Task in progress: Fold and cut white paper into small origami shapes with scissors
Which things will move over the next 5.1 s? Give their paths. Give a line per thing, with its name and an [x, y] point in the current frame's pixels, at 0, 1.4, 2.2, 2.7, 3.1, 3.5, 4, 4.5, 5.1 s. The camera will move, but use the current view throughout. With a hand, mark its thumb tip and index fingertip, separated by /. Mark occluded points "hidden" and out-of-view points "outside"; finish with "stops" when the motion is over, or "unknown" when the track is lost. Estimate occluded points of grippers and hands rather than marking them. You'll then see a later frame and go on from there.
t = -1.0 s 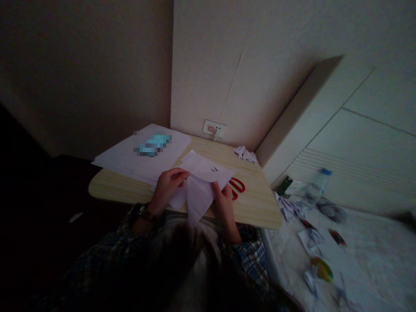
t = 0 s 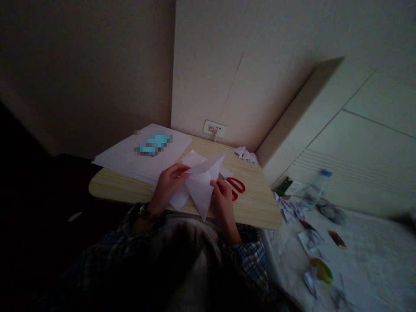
left hand: [192, 173]/[189, 170] [189, 170]/[187, 171] [189, 173]/[189, 172] [192, 177]/[195, 169] [192, 173]/[193, 169] [190, 182]/[194, 167] [190, 174]/[190, 164] [192, 174]/[193, 166] [193, 176]/[195, 168]
right hand: [211, 182]/[210, 187] [215, 181]/[213, 186] [217, 180]/[213, 184] [218, 180]/[213, 184] [210, 182]/[210, 190] [215, 180]/[213, 186] [217, 181]/[220, 175] [212, 183]/[211, 180] [212, 183]/[216, 171]

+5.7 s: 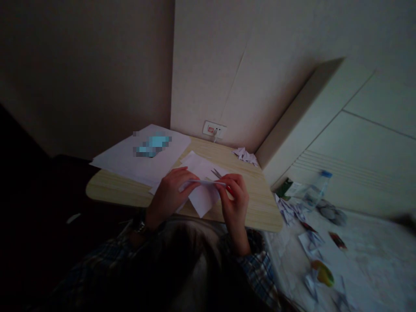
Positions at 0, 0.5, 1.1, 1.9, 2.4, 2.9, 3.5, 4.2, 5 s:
creased white origami paper: [204, 189] [201, 182] [196, 181] [195, 187] [193, 190] [195, 196] [197, 188] [196, 186] [200, 184]
left hand: [199, 182]/[200, 184] [193, 172]/[189, 166] [192, 174]/[191, 168] [194, 178]/[190, 164] [194, 183]/[191, 164] [194, 187]/[200, 173] [191, 183]/[197, 172] [191, 183]/[196, 168] [187, 189]/[201, 172]
right hand: [218, 184]/[215, 186] [214, 183]/[215, 182] [220, 185]/[220, 178] [209, 197]/[204, 182] [206, 198]/[197, 191] [207, 198]/[196, 195] [208, 195]/[200, 188] [202, 200]/[198, 189] [212, 193]/[202, 189]

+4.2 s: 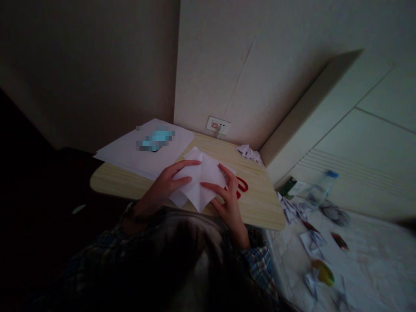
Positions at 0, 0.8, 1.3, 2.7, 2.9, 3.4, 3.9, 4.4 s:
creased white origami paper: [200, 181] [203, 180] [202, 179] [203, 189] [200, 194] [198, 190] [203, 186] [206, 182]
left hand: [194, 178]/[199, 163] [190, 185]/[204, 167] [194, 181]/[204, 169] [201, 178]/[205, 167] [203, 175]/[204, 175] [194, 170]/[193, 173] [202, 177]/[197, 178] [202, 178]/[197, 179]
right hand: [205, 196]/[201, 185] [216, 189]/[205, 185] [219, 185]/[208, 185] [217, 182]/[216, 185] [212, 184]/[210, 187] [218, 181]/[213, 186] [226, 176]/[224, 182] [221, 175]/[221, 175]

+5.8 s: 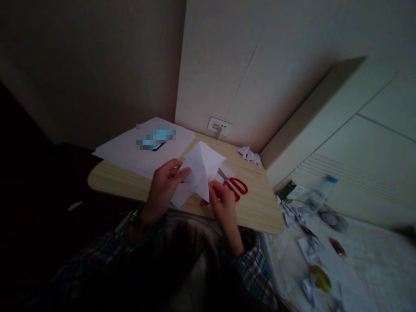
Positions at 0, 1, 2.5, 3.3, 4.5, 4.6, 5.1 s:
creased white origami paper: [202, 170] [203, 168] [201, 172] [205, 178] [201, 179] [204, 178] [206, 167]
left hand: [190, 170]/[185, 172] [193, 169]/[191, 168] [190, 169]/[192, 163] [190, 172]/[198, 168] [195, 171]/[189, 161] [198, 175]/[190, 161] [200, 181]/[204, 164]
right hand: [207, 185]/[203, 197] [204, 181]/[202, 188] [195, 188]/[192, 191] [215, 182]/[214, 175] [208, 184]/[210, 183] [212, 182]/[213, 182] [197, 192]/[197, 172]

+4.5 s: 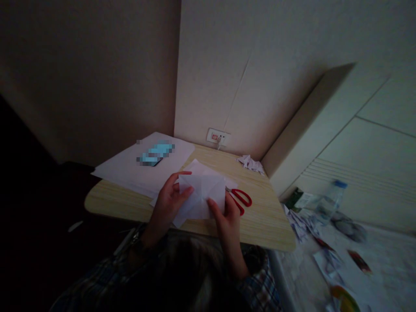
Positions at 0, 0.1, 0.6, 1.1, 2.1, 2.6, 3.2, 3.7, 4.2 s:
creased white origami paper: [202, 195] [205, 194] [205, 182] [193, 183] [191, 192] [192, 193] [192, 193] [191, 193] [197, 195]
left hand: [195, 187]/[189, 175] [198, 191]/[190, 176] [199, 199]/[204, 178] [182, 177]/[193, 172] [193, 190]/[188, 182] [192, 187]/[189, 181] [188, 183]/[189, 182] [187, 183]/[188, 182] [193, 188]/[193, 187]
right hand: [209, 199]/[211, 198] [213, 197]/[214, 197] [198, 210]/[197, 188] [200, 210]/[200, 185] [201, 214]/[206, 186] [208, 213]/[213, 185] [202, 216]/[204, 190] [201, 213]/[205, 191] [208, 212]/[202, 209]

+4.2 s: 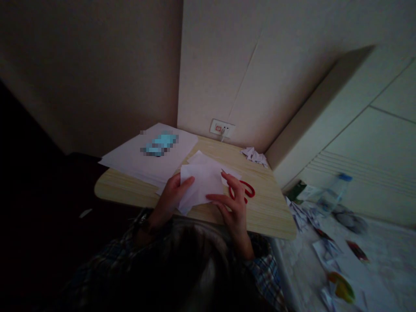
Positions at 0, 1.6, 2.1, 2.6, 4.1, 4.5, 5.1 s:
creased white origami paper: [202, 184] [214, 194] [214, 195] [216, 185] [211, 186] [213, 188] [212, 191]
left hand: [198, 176]/[198, 176] [196, 152]/[195, 149] [186, 146]/[184, 146] [206, 174]/[204, 168] [204, 178]/[196, 171] [203, 179]/[199, 177] [207, 180]/[209, 178]
right hand: [213, 200]/[207, 197] [229, 183]/[226, 186] [230, 183]/[227, 187] [230, 180]/[229, 186] [232, 184]/[234, 187] [235, 185]/[234, 192] [232, 185]/[231, 191]

